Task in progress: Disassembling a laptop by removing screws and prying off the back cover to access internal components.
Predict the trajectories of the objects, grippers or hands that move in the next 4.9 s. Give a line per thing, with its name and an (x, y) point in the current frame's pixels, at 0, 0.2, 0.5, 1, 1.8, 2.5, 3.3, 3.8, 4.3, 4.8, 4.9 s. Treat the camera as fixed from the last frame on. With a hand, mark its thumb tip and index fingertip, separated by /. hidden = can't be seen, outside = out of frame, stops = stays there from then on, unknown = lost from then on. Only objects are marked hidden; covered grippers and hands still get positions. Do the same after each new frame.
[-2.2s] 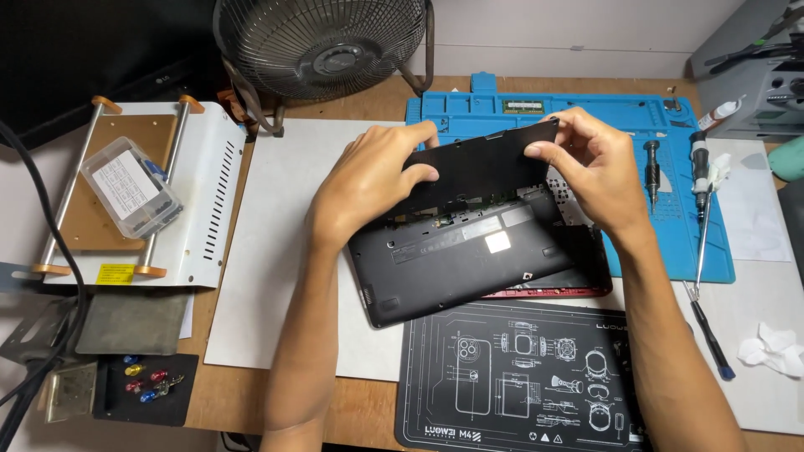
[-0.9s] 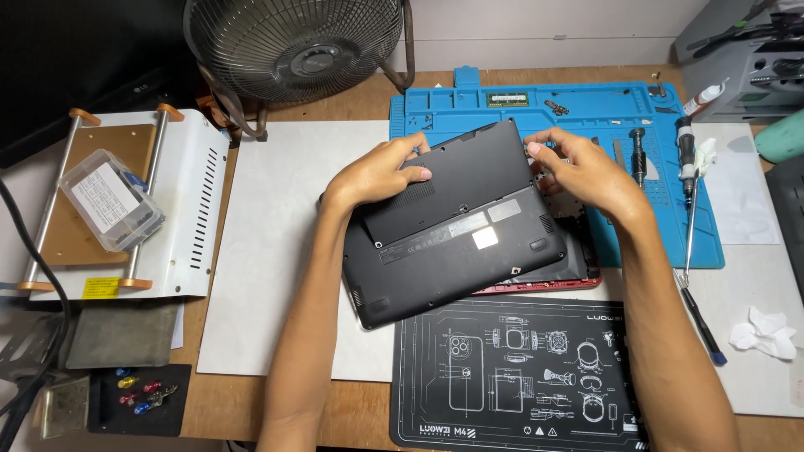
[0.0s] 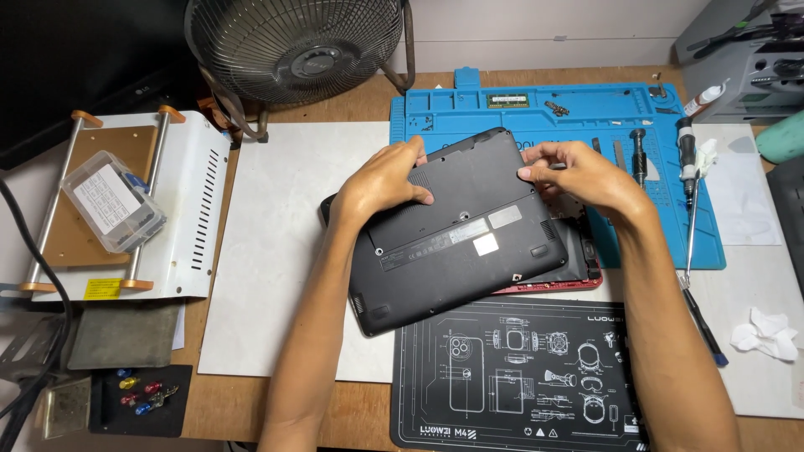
black laptop bottom cover: (446, 234) (445, 234) (443, 232) (446, 233) (449, 229) (418, 209) (410, 214) (413, 224) (414, 226) stops
black vented access panel: (446, 191) (445, 191) (446, 192) (444, 192) (435, 190) (421, 170) (411, 176) (413, 190) (415, 194) stops
left hand: (428, 205)/(419, 170) (427, 206)/(419, 170) (427, 205)/(419, 171) (410, 188)/(395, 154) (329, 178)/(327, 212) (349, 211)/(337, 183) (326, 198)/(318, 191) stops
right hand: (522, 177)/(518, 167) (524, 179)/(518, 165) (522, 181)/(518, 166) (523, 181)/(517, 166) (523, 174)/(516, 159) (514, 166)/(507, 148) (513, 150)/(505, 156) (518, 154)/(512, 170) (520, 165)/(509, 174) (510, 147)/(515, 171) (508, 141)/(515, 165)

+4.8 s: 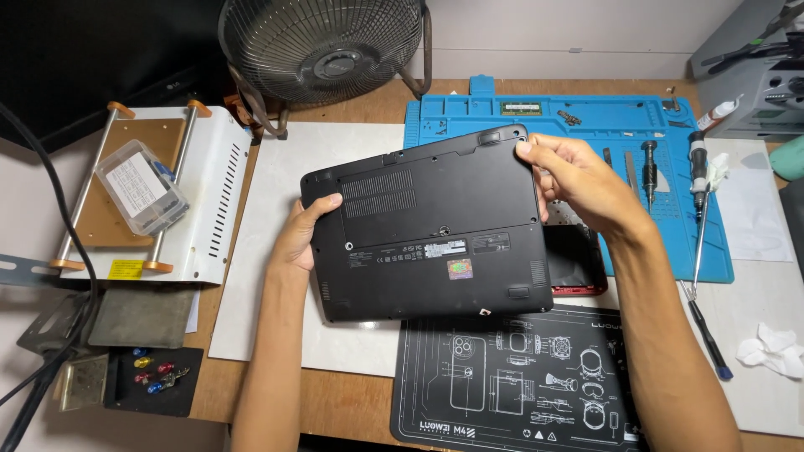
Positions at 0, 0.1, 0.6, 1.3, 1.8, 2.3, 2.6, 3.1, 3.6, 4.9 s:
black laptop bottom cover: (427, 225) (429, 224) (429, 224) (431, 222) (427, 219) (422, 178) (459, 201) (463, 213) (469, 209) (452, 236)
black vented access panel: (430, 195) (431, 194) (434, 196) (436, 193) (432, 189) (403, 140) (429, 163) (432, 175) (435, 172) (418, 205)
left hand: (344, 199)/(338, 191) (346, 196)/(340, 190) (348, 197)/(342, 187) (356, 192)/(344, 184) (351, 190)/(338, 184) (325, 179)/(323, 175) (330, 195)/(351, 182) (363, 216)/(367, 192) (364, 229)/(373, 196) (374, 219)/(380, 211)
right hand: (523, 151)/(527, 174) (521, 145)/(527, 169) (523, 140)/(531, 161) (509, 139)/(511, 154) (504, 134)/(503, 147) (509, 176)/(498, 154) (556, 147)/(534, 131) (556, 138)/(542, 126) (560, 130)/(546, 120) (523, 147)/(513, 142)

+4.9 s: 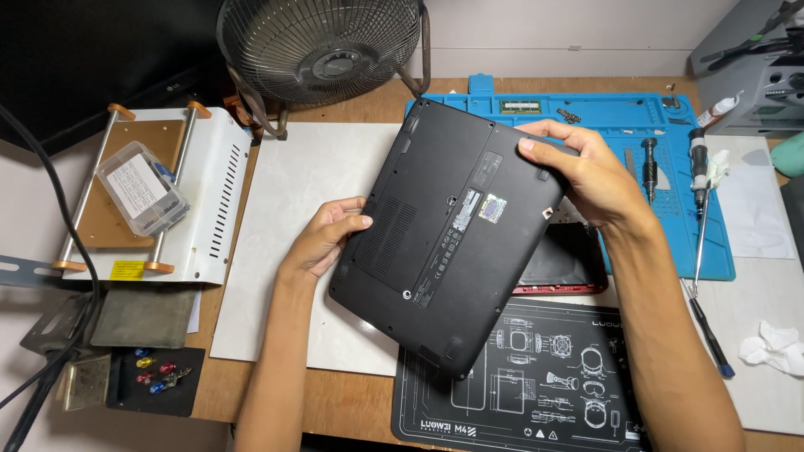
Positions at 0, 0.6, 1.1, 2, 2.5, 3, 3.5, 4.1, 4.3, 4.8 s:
black laptop bottom cover: (450, 235) (434, 265) (411, 258) (395, 271) (356, 260) (384, 227) (415, 186) (426, 203) (420, 205) (408, 202)
black vented access panel: (416, 205) (393, 237) (375, 225) (355, 229) hidden hidden hidden hidden hidden hidden
left hand: (372, 219)/(378, 211) (376, 208)/(387, 196) (341, 193)/(355, 187) (342, 181)/(364, 203) (336, 192)/(350, 227) (297, 175)/(335, 183) (261, 185)/(307, 167) (308, 173)/(325, 182) (311, 175)/(327, 187) (326, 196)/(317, 173)
right hand: (519, 145)/(510, 140) (487, 168)/(480, 167) (512, 146)/(496, 133) (469, 194)/(434, 200) (508, 192)/(477, 195) (480, 206)/(492, 199) (492, 181)/(496, 173) (513, 182)/(495, 180) (505, 195)/(484, 186) (485, 211)/(463, 190)

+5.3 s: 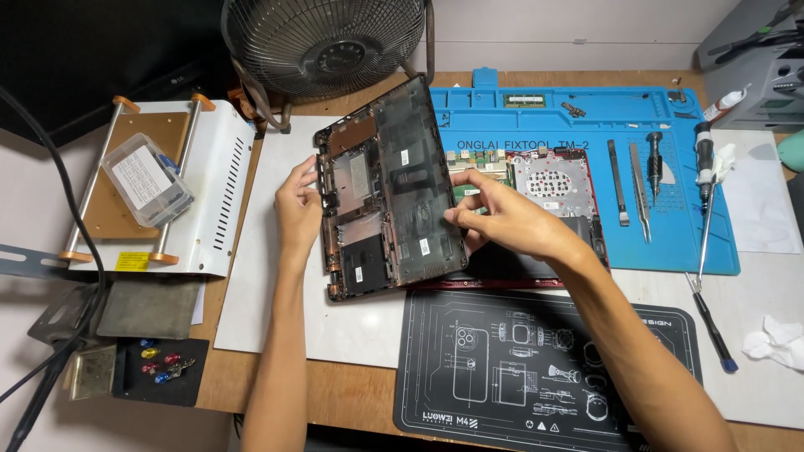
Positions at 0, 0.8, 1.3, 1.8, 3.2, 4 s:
black laptop bottom cover: (389, 193) (346, 193) (340, 203) (332, 221) (319, 222) (309, 219)
left hand: (313, 197)/(312, 157) (283, 203)/(288, 177) (283, 210)/(284, 184) (282, 225)/(276, 199) (270, 210)/(266, 205) (269, 209)/(263, 203)
right hand: (459, 217)/(444, 188) (398, 243)/(407, 197) (388, 261)/(392, 213) (382, 277)/(384, 228) (367, 281)/(356, 249) (377, 263)/(360, 241)

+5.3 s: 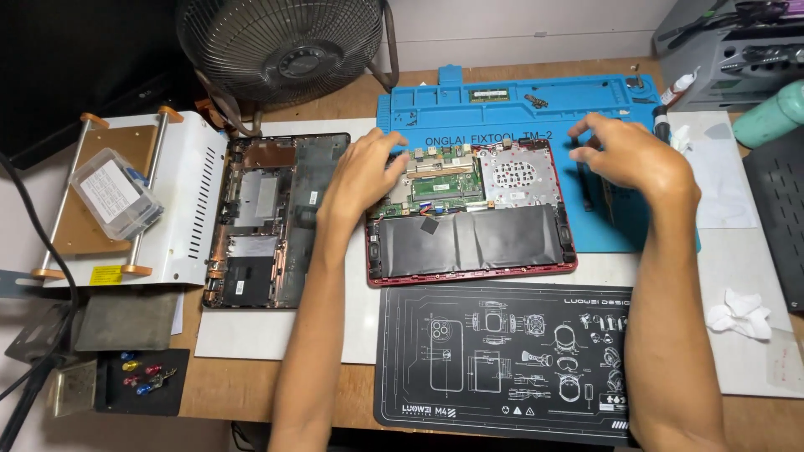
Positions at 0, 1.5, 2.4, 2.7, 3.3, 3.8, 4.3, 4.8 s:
black and silver precision screwdriver: hidden (604, 109) (590, 155) (590, 164) (585, 164) (589, 170) (608, 175) (600, 176)
left hand: (400, 153)/(400, 144) (432, 165)/(426, 143) (507, 158)/(518, 157) (537, 187)/(540, 181) stops
right hand: (575, 152)/(570, 141) (605, 120)/(612, 111) (575, 168)/(634, 137) (578, 173)/(630, 142) (572, 176)/(618, 149) (581, 176)/(629, 154) (599, 181)/(653, 170) (592, 185)/(641, 167)

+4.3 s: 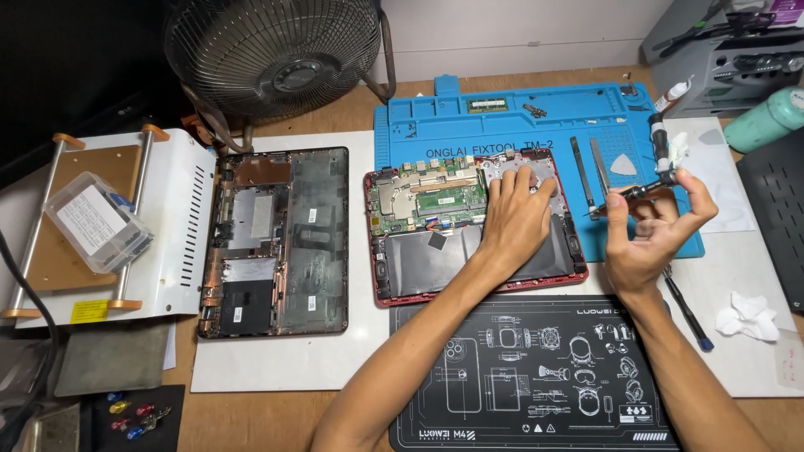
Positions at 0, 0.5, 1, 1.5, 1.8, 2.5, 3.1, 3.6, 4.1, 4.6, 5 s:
black and silver precision screwdriver: (638, 191) (626, 191) (620, 193) (615, 192) (609, 194) (600, 195) (588, 195) stops
right hand: (614, 192)/(672, 181) (605, 196)/(658, 178) (599, 197)/(649, 177) (596, 199)/(644, 177) (594, 201)/(634, 180) (578, 205)/(624, 184) (570, 204)/(607, 177) (578, 203)/(616, 172) stops

